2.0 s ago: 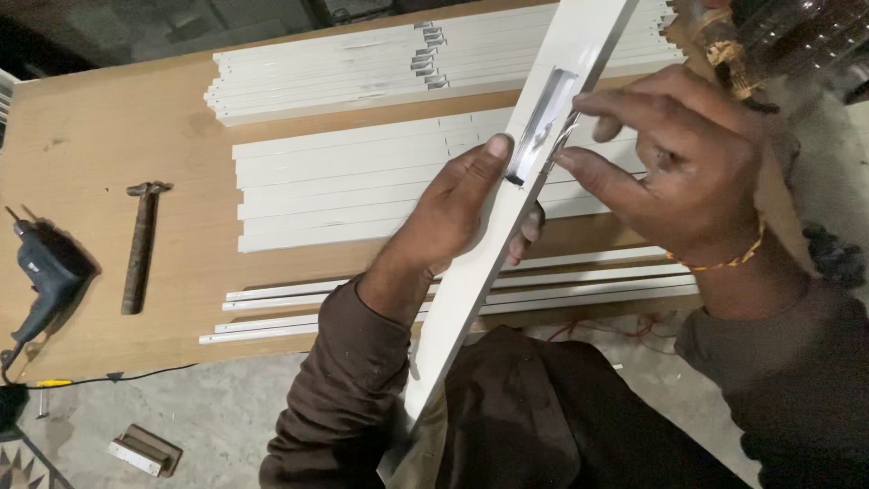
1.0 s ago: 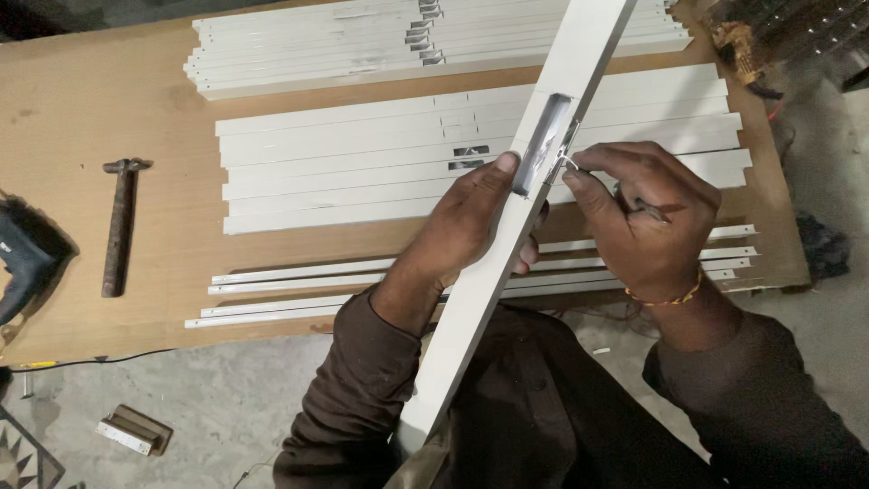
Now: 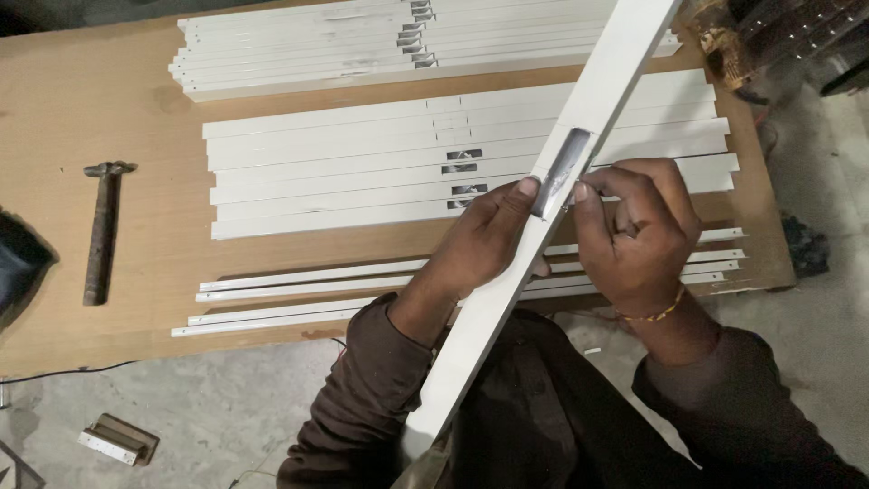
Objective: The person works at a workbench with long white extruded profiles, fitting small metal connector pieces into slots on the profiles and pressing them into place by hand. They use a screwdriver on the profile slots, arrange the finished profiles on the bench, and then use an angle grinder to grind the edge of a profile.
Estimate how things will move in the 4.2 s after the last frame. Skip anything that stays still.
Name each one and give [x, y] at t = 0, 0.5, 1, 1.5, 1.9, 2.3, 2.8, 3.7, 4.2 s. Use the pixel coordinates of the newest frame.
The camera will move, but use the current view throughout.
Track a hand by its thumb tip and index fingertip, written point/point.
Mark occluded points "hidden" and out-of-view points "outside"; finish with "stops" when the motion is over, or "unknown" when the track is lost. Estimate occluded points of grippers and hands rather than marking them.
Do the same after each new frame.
long white slotted profile: [551, 193] [525, 191] [566, 241] [541, 256] [538, 271] [541, 269] [541, 275] [537, 285] [537, 283]
green-handled screwdriver: [630, 228] [748, 360] [639, 213] [609, 227] [615, 221] [602, 229] [604, 236] [624, 219] [623, 219]
left hand: [529, 179]/[555, 209] [502, 175]/[522, 224] [565, 289]/[561, 217] [533, 302]/[529, 245] [533, 319]/[529, 263] [520, 306]/[527, 261] [522, 307]/[520, 268] [513, 324]/[520, 293] [518, 317]/[524, 276]
right hand: [583, 187]/[593, 180] [808, 328]/[780, 292] [670, 144]/[627, 121] [578, 184]/[604, 169] [568, 200]/[602, 169] [578, 192]/[588, 172] [580, 201]/[596, 179] [563, 221]/[570, 218] [559, 223]/[560, 229]

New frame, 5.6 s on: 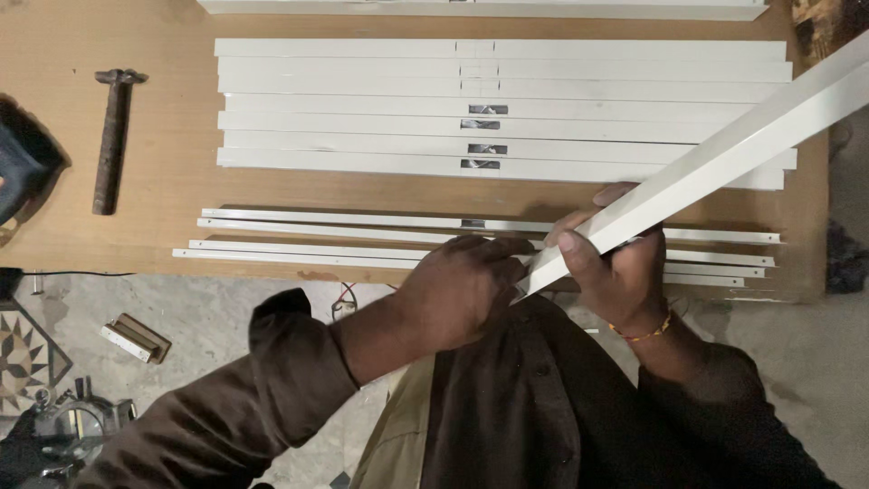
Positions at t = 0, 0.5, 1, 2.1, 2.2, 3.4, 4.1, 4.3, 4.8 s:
long white slotted profile: [538, 272] [546, 282] [551, 287] [519, 222] [505, 215] [478, 211] stops
long white slotted profile: [479, 164] [479, 164] [479, 164] [479, 164] [479, 164] [487, 175] [509, 200] [509, 218] [485, 221]
green-handled screwdriver: [625, 244] [626, 254] [620, 260] [580, 273] [561, 267] [536, 273] [548, 285] [560, 259] [574, 311]
left hand: [514, 299]/[524, 271] [516, 307]/[523, 286] [526, 291]/[531, 283] [422, 254]/[427, 230] [413, 235]/[420, 214] [459, 183]/[468, 169] [488, 216]/[489, 202] [470, 244]/[479, 194] [460, 261]/[475, 248]
right hand: [560, 236]/[557, 244] [566, 245]/[561, 249] [587, 230]/[615, 204] [597, 202]/[591, 214] [571, 202]/[562, 214] [522, 233]/[512, 235] [544, 252]/[548, 241] [560, 221]/[560, 223] [559, 303]/[564, 288]

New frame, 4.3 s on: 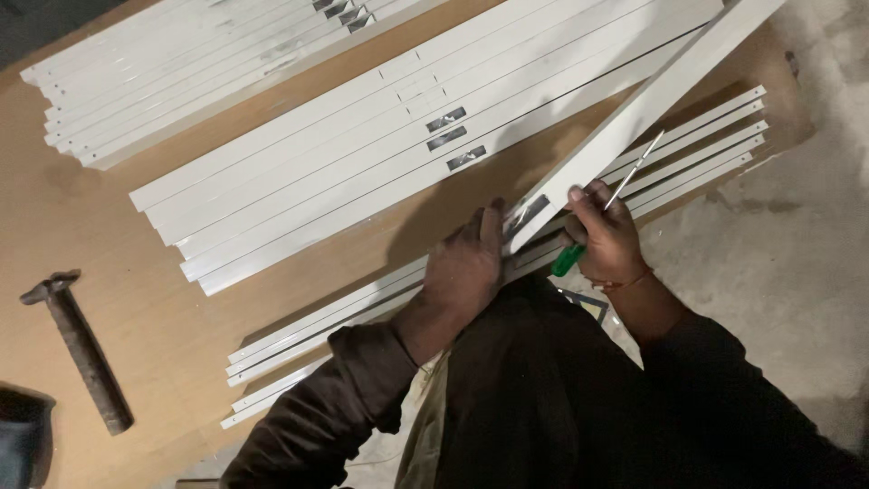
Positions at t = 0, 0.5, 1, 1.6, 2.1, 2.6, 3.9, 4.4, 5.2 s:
long white slotted profile: [530, 213] [517, 233] [537, 249] [579, 269] [589, 277] [578, 260] [585, 257] [619, 257] [618, 248]
green-handled screwdriver: [595, 224] [636, 265] [665, 268] [708, 279] [695, 284] [633, 295] [617, 284] [701, 282] [699, 272]
left hand: [508, 259]/[493, 209] [514, 283]/[517, 260] [536, 294]/[537, 265] [575, 315]/[578, 296] [586, 323]/[588, 271] [576, 310]/[558, 288] [584, 308]/[573, 268] [613, 320]/[601, 245] [610, 310]/[599, 236]
right hand: [576, 189]/[574, 190] [620, 266]/[610, 247] [628, 275]/[602, 237] [665, 290]/[631, 256] [650, 293]/[632, 268] [612, 293]/[604, 287] [601, 288]/[592, 275] [647, 276]/[664, 246] [643, 259]/[648, 247]

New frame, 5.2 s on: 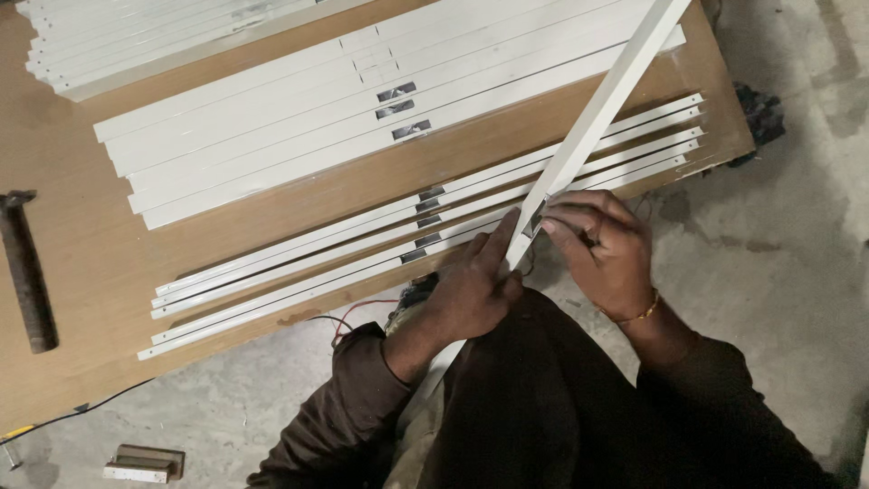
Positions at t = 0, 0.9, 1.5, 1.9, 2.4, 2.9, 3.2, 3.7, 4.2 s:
long white slotted profile: [532, 220] [537, 217] [543, 216] [545, 214] [542, 210] [516, 199] [521, 206] [545, 224] [543, 228]
green-handled screwdriver: [591, 239] [594, 240] [580, 238] [590, 239] [587, 237] [735, 307] [664, 272] [601, 301] [594, 302]
small white scrap strip: [543, 211] [549, 213] [550, 216] [555, 213] [550, 215] [678, 311] hidden hidden hidden
left hand: [519, 280]/[512, 205] [520, 283]/[509, 205] [527, 278]/[518, 200] [527, 280]/[519, 204] [522, 276]/[517, 203] [496, 263]/[501, 206] [505, 259]/[521, 223] [532, 282]/[521, 218] [528, 288]/[524, 224]
right hand: [543, 224]/[547, 212] [558, 223]/[562, 215] [555, 223]/[560, 215] [555, 219]/[559, 214] [558, 219]/[563, 211] [683, 295]/[690, 288] [647, 280]/[648, 267] [571, 272]/[551, 261] [566, 278]/[553, 260]

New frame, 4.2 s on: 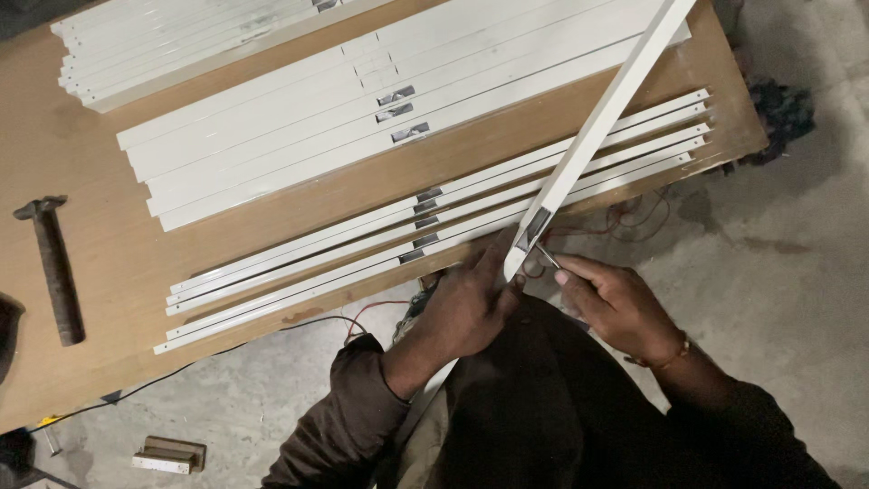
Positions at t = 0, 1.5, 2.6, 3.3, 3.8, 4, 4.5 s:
long white slotted profile: [534, 227] [501, 215] [505, 221] [506, 228] [473, 197] [437, 189] [385, 188]
green-handled screwdriver: [589, 302] [592, 239] [581, 252] [576, 231] [596, 240] [693, 270] [661, 356]
small white scrap strip: hidden hidden [536, 227] [542, 230] [544, 224] [640, 256] hidden
left hand: [518, 287]/[514, 223] [505, 269]/[487, 215] [525, 272]/[497, 214] [530, 274]/[511, 218] [500, 255]/[486, 201] [456, 261]/[447, 213] [394, 221]/[397, 197]
right hand: [560, 278]/[549, 260] [569, 245]/[575, 215] [549, 228]/[552, 218] [549, 226]/[563, 224] [564, 216]/[569, 217] [651, 260]/[650, 255] [618, 323]/[626, 310]

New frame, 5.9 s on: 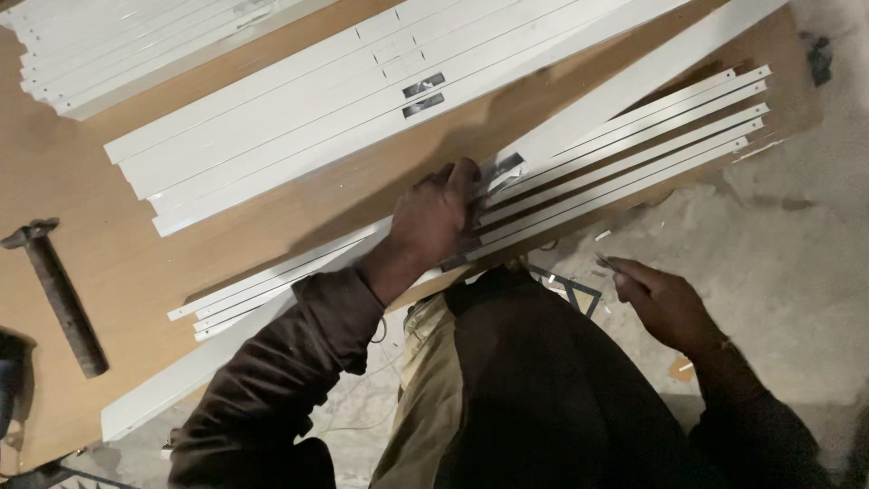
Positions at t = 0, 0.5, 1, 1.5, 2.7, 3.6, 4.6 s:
long white slotted profile: [502, 168] [549, 244] [564, 284] [570, 299] [581, 326] [556, 266] [554, 237]
green-handled screwdriver: [638, 283] [708, 218] [675, 225] [662, 218] [639, 243] [634, 301] [627, 293]
left hand: [482, 201]/[468, 173] [519, 276]/[515, 226] [539, 308]/[543, 258] [531, 306]/[544, 274] [533, 300]/[525, 300] [552, 312]/[522, 252] [553, 287]/[538, 229]
right hand: [618, 275]/[608, 258] [625, 244]/[611, 226] [611, 276]/[591, 250] [602, 329]/[581, 255] [608, 347]/[598, 296] [594, 289]/[590, 277] [558, 298]/[596, 292]

